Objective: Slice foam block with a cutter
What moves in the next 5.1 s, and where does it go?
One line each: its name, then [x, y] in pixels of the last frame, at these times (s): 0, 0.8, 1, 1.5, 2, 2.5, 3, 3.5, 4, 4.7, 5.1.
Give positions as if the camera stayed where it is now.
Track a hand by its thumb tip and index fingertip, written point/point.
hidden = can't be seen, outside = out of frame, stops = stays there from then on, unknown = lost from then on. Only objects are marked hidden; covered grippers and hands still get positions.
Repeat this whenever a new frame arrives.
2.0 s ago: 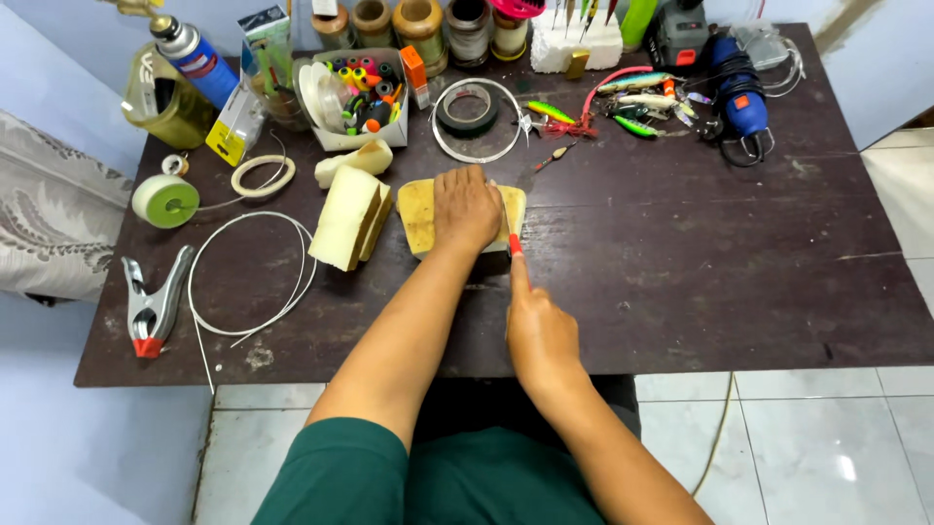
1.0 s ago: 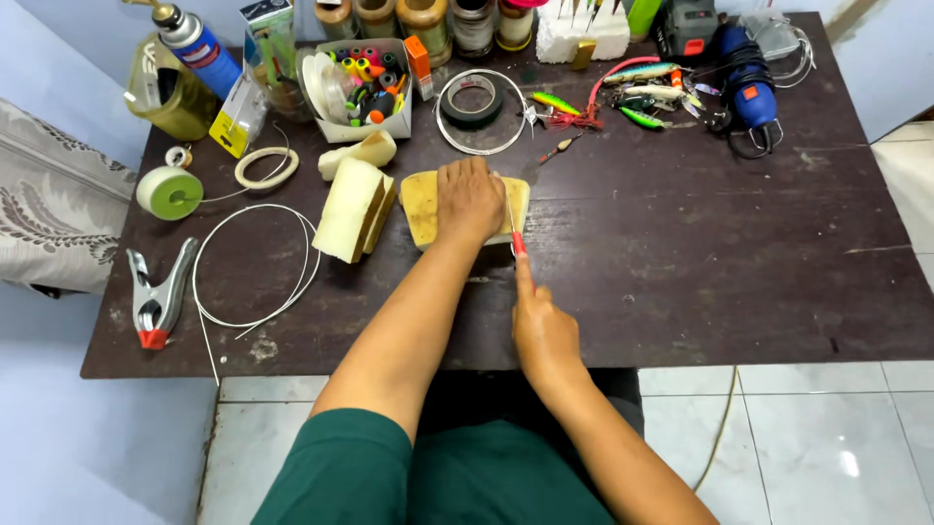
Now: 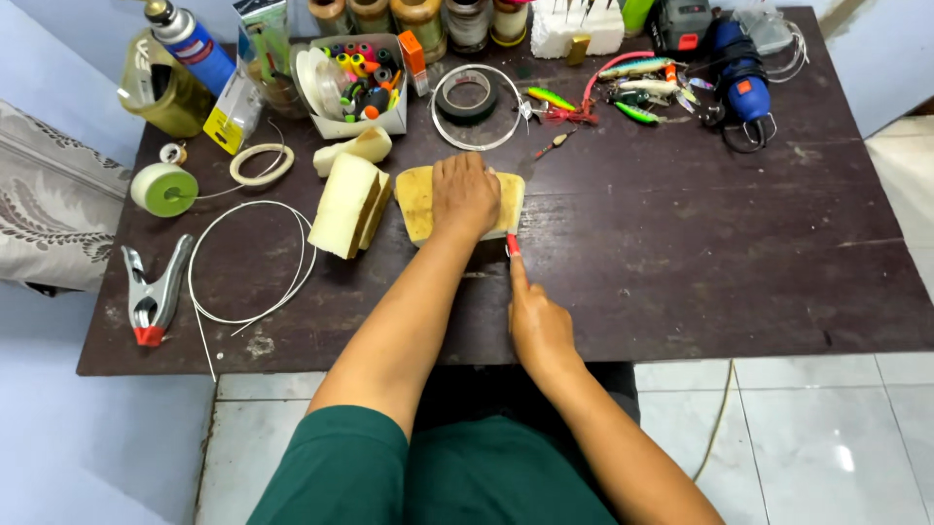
red utility cutter: [514, 248] [511, 254] [511, 256] [514, 266] [521, 289] [580, 274] [542, 167] [588, 204] [520, 209] [500, 234] [491, 231]
large stained yellow foam block: [458, 204] [458, 205] [457, 207] [458, 206] [457, 203] [458, 214] [459, 210] [504, 188] [519, 177] [519, 190] [520, 191]
left hand: [493, 175]/[480, 175] [492, 175]/[480, 175] [490, 172]/[479, 173] [489, 172]/[478, 174] [488, 173]/[478, 173] [490, 185]/[480, 185] [451, 250]/[426, 229] [481, 174]/[468, 157] [479, 161]/[475, 143] [460, 187]/[463, 173] [462, 191]/[463, 181]
right hand: [521, 308]/[518, 258] [518, 312]/[515, 265] [520, 314]/[516, 266] [519, 322]/[516, 274] [526, 354]/[524, 304] [578, 343]/[587, 284] [546, 210]/[543, 206] [575, 241]/[569, 238] [519, 248]/[512, 238] [506, 291]/[508, 242] [497, 290]/[496, 238]

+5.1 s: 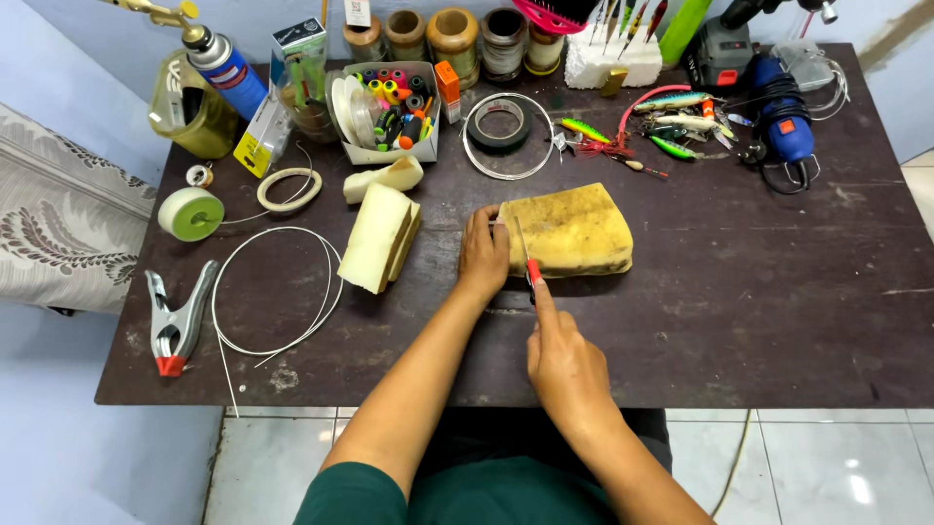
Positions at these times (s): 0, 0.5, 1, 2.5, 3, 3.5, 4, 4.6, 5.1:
red utility cutter: [534, 273] [526, 271] [530, 289] [542, 333] [611, 288] [618, 243] [608, 247] [604, 249] [601, 251]
small pale foam slice: hidden hidden hidden hidden [496, 240] [473, 235] [441, 237] [424, 241] [426, 247]
left hand: [498, 223]/[498, 212] [503, 219]/[498, 212] [506, 219]/[498, 214] [507, 213]/[501, 212] [475, 210]/[482, 213] [473, 235]/[455, 220] [449, 255]/[437, 219] [441, 250]/[451, 220] [446, 255]/[450, 225]
right hand: [539, 334]/[539, 280] [533, 333]/[529, 281] [533, 351]/[534, 302] [547, 392]/[548, 341] [613, 349]/[623, 288] [620, 288]/[639, 249] [609, 292]/[625, 253] [605, 295]/[616, 257] [602, 295]/[612, 259]

